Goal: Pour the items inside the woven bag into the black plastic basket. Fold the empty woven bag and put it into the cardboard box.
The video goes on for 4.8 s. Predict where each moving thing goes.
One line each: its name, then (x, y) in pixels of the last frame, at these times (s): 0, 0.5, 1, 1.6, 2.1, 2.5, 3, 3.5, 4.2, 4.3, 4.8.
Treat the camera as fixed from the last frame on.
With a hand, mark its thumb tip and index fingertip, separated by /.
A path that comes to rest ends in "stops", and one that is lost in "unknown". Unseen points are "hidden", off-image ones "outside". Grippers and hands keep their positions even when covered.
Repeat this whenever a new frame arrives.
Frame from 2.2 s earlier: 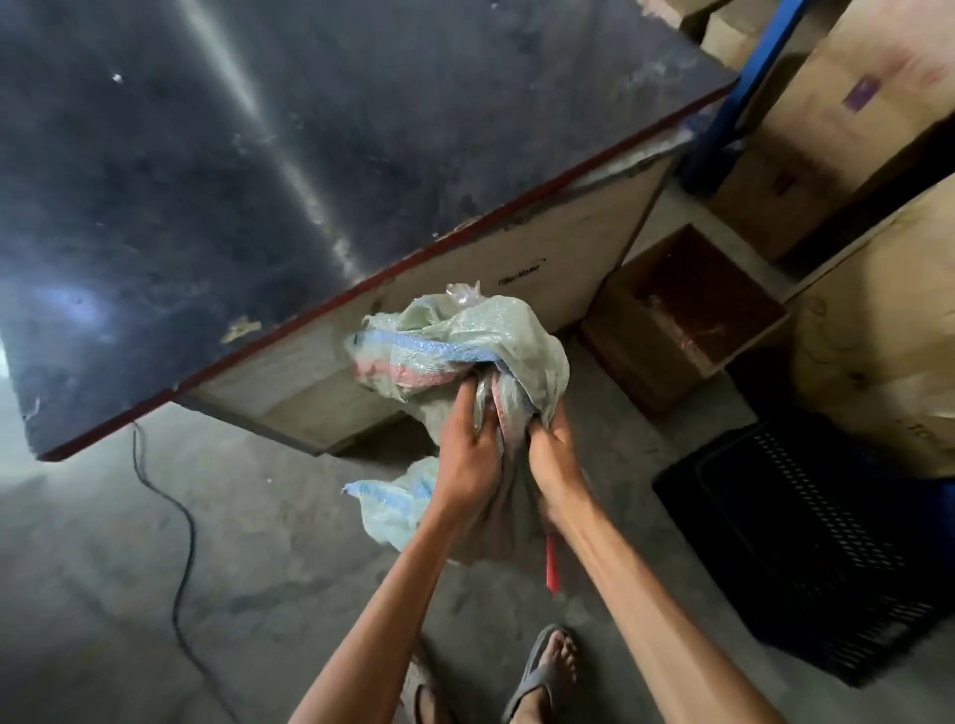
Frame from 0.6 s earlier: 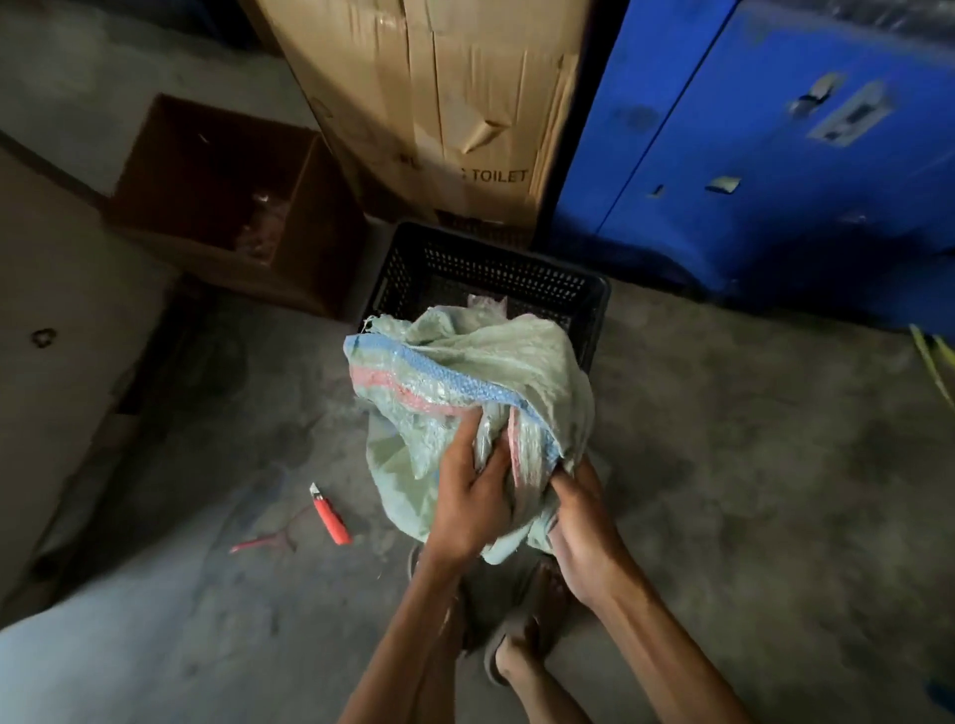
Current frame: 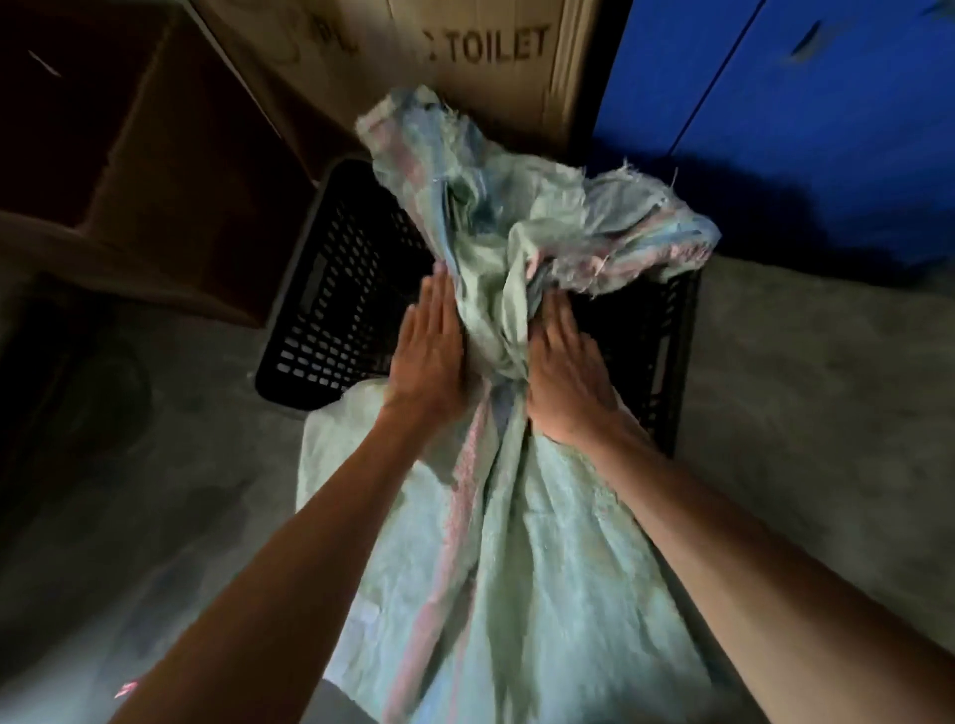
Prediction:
pale green woven bag: (507, 493) (509, 518) (496, 613) (519, 521) (506, 516) (534, 677) hidden hidden hidden hidden hidden
left hand: (475, 358)/(445, 281) (463, 399)/(450, 392) outside/(305, 707) (345, 651)/(325, 627) unknown
right hand: (526, 381)/(542, 311) (513, 409)/(527, 404) outside/(716, 717) (633, 689)/(690, 666) (628, 712)/(632, 701) outside unknown

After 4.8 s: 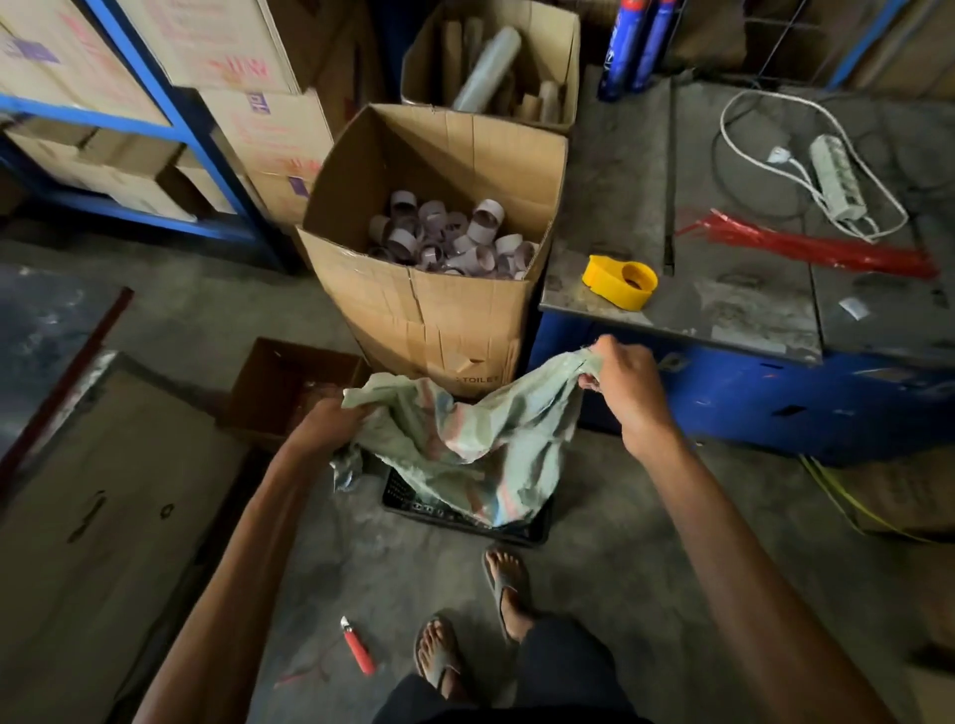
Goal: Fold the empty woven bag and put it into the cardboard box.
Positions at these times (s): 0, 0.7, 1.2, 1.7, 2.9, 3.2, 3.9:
pale green woven bag: (475, 445) (455, 425) (435, 425) (434, 402) (477, 347) (481, 351) (475, 283)
left hand: (377, 404)/(368, 417) (362, 321)/(362, 340) (344, 284)/(343, 303) (315, 213)/(309, 231) (490, 72)/(462, 41) (490, 77)/(472, 61) (426, 123)/(459, 111)
right hand: (602, 346)/(581, 363) (612, 306)/(593, 336) (533, 227)/(525, 288) (593, 145)/(561, 212) (539, 269)/(560, 197) (528, 255)/(540, 228) (511, 319)/(601, 193)

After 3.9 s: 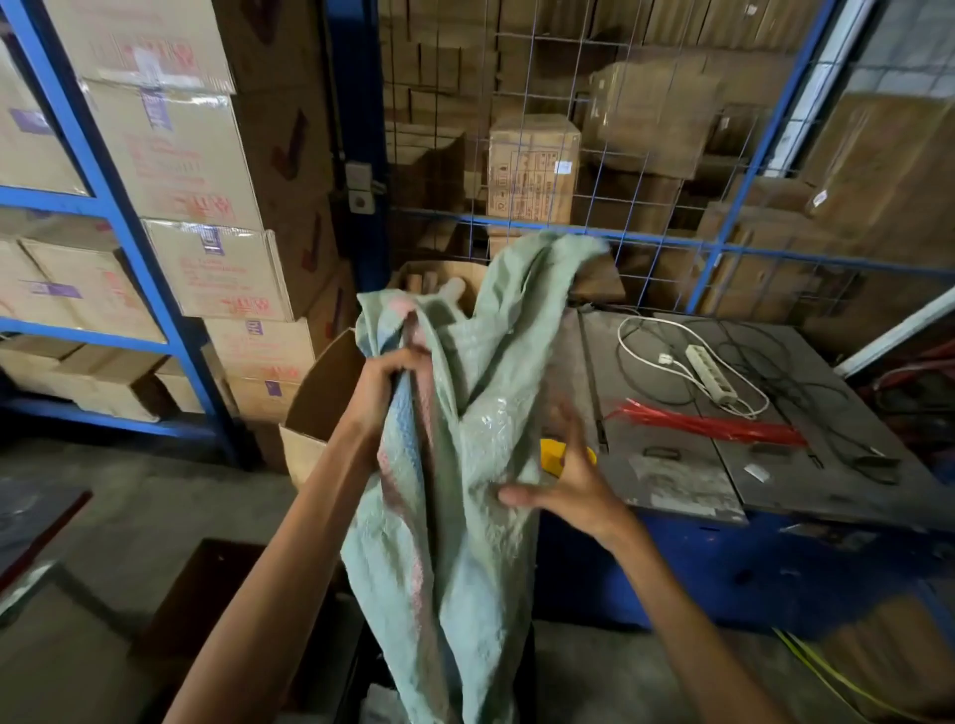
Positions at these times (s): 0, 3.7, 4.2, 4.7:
pale green woven bag: (455, 470) hidden (482, 489) (468, 466)

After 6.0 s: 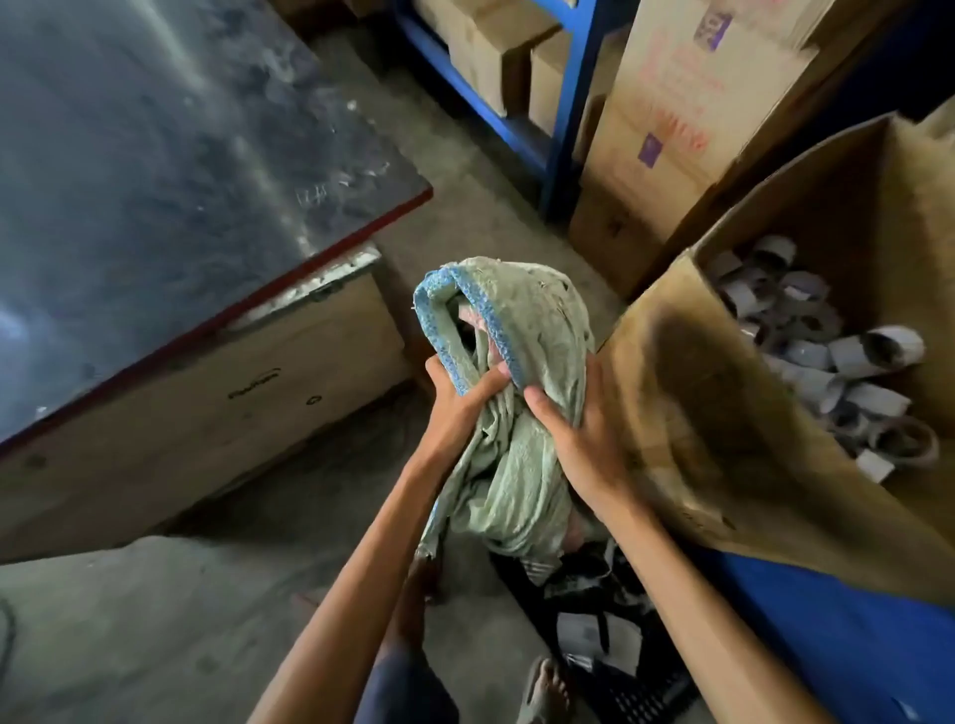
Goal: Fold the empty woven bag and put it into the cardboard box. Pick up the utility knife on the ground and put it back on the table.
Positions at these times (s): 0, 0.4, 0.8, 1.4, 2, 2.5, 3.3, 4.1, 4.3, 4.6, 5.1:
pale green woven bag: (510, 406) (472, 361) (481, 384) stops
red utility knife: hidden hidden hidden hidden hidden (340, 669) (361, 640) outside outside outside outside
left hand: (511, 374)/(469, 349) (474, 337)/(451, 331) (483, 357)/(464, 355) (486, 357)/(465, 347) (396, 649)/(376, 633) outside (336, 674)/(317, 659) outside/(175, 709) outside outside outside
right hand: (529, 389)/(554, 341) (480, 347)/(500, 329) (490, 365)/(504, 355) (505, 371)/(527, 368) (466, 598)/(477, 546) outside/(406, 676) (356, 634)/(378, 632) outside outside outside outside

